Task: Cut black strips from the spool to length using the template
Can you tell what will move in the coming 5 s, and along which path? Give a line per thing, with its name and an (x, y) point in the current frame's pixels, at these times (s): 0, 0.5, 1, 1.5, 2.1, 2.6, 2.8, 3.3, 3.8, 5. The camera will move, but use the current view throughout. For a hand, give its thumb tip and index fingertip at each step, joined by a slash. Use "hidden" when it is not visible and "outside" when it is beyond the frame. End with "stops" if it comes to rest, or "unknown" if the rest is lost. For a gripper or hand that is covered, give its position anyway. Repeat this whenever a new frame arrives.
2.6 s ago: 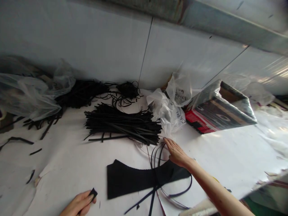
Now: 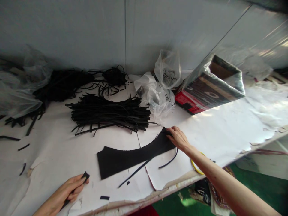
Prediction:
long black strips from the spool: (86, 176) (86, 176) (84, 177) outside outside outside outside hidden hidden hidden
single black strip: (172, 160) (179, 144) (151, 95) hidden hidden hidden hidden hidden hidden hidden
left hand: (87, 178)/(87, 183) (87, 178)/(87, 184) (86, 177)/(88, 184) (89, 179)/(88, 184) (80, 189)/(83, 193) (71, 206)/(76, 210) (69, 208)/(73, 214) outside outside outside
right hand: (169, 135)/(167, 131) (177, 127)/(179, 127) (146, 91)/(149, 93) (132, 157)/(129, 158) (133, 160)/(136, 164) (104, 171)/(104, 174) (110, 199)/(106, 201) (109, 193)/(107, 191) (106, 193)/(105, 194) (132, 188)/(128, 187)

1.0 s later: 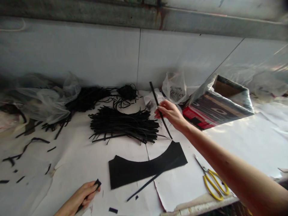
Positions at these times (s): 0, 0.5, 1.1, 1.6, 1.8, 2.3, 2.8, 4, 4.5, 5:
long black strips from the spool: (97, 184) outside outside outside outside outside outside outside outside outside
left hand: (100, 183)/(99, 191) (101, 186)/(100, 191) (94, 194)/(95, 200) (87, 208)/(89, 215) (86, 210)/outside outside outside outside outside outside
right hand: (157, 108)/(158, 109) (141, 168)/(139, 168) (143, 172)/(145, 176) (116, 179)/(116, 183) (118, 212)/(114, 214) (118, 205)/(115, 203) (115, 205)/(113, 207) (141, 204)/(136, 202) (123, 199)/(119, 197) (118, 203)/(115, 202)

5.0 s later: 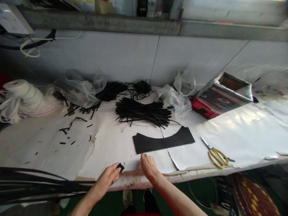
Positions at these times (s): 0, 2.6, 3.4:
long black strips from the spool: (58, 187) (33, 202) (131, 170)
left hand: (123, 167)/(122, 173) (103, 198)/(110, 195) (159, 163)/(154, 172)

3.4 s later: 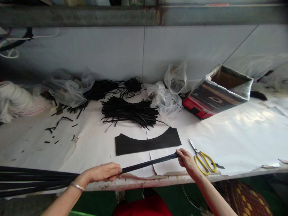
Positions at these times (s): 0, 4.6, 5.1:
long black strips from the spool: (92, 176) (58, 163) (57, 163)
left hand: (122, 170)/(120, 178) (112, 157)/(111, 161) (111, 157)/(111, 161)

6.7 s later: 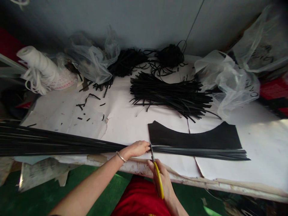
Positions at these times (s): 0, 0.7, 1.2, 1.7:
long black strips from the spool: (92, 146) (91, 146) (99, 154) (90, 148)
yellow-handled scissors: (157, 171) (158, 170) (273, 177) outside
left hand: (149, 148)/(147, 153) (148, 149)/(148, 154) (152, 159)/(153, 155) (152, 150)/(154, 152)
right hand: (149, 162)/(148, 165) (151, 163)/(151, 167) (255, 173)/(260, 169) unknown

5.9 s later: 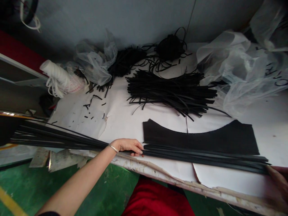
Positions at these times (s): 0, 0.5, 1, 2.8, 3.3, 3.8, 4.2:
long black strips from the spool: (92, 143) (92, 143) (99, 144) hidden hidden (89, 146) (88, 145)
yellow-handled scissors: hidden hidden outside outside outside (181, 209) (143, 188)

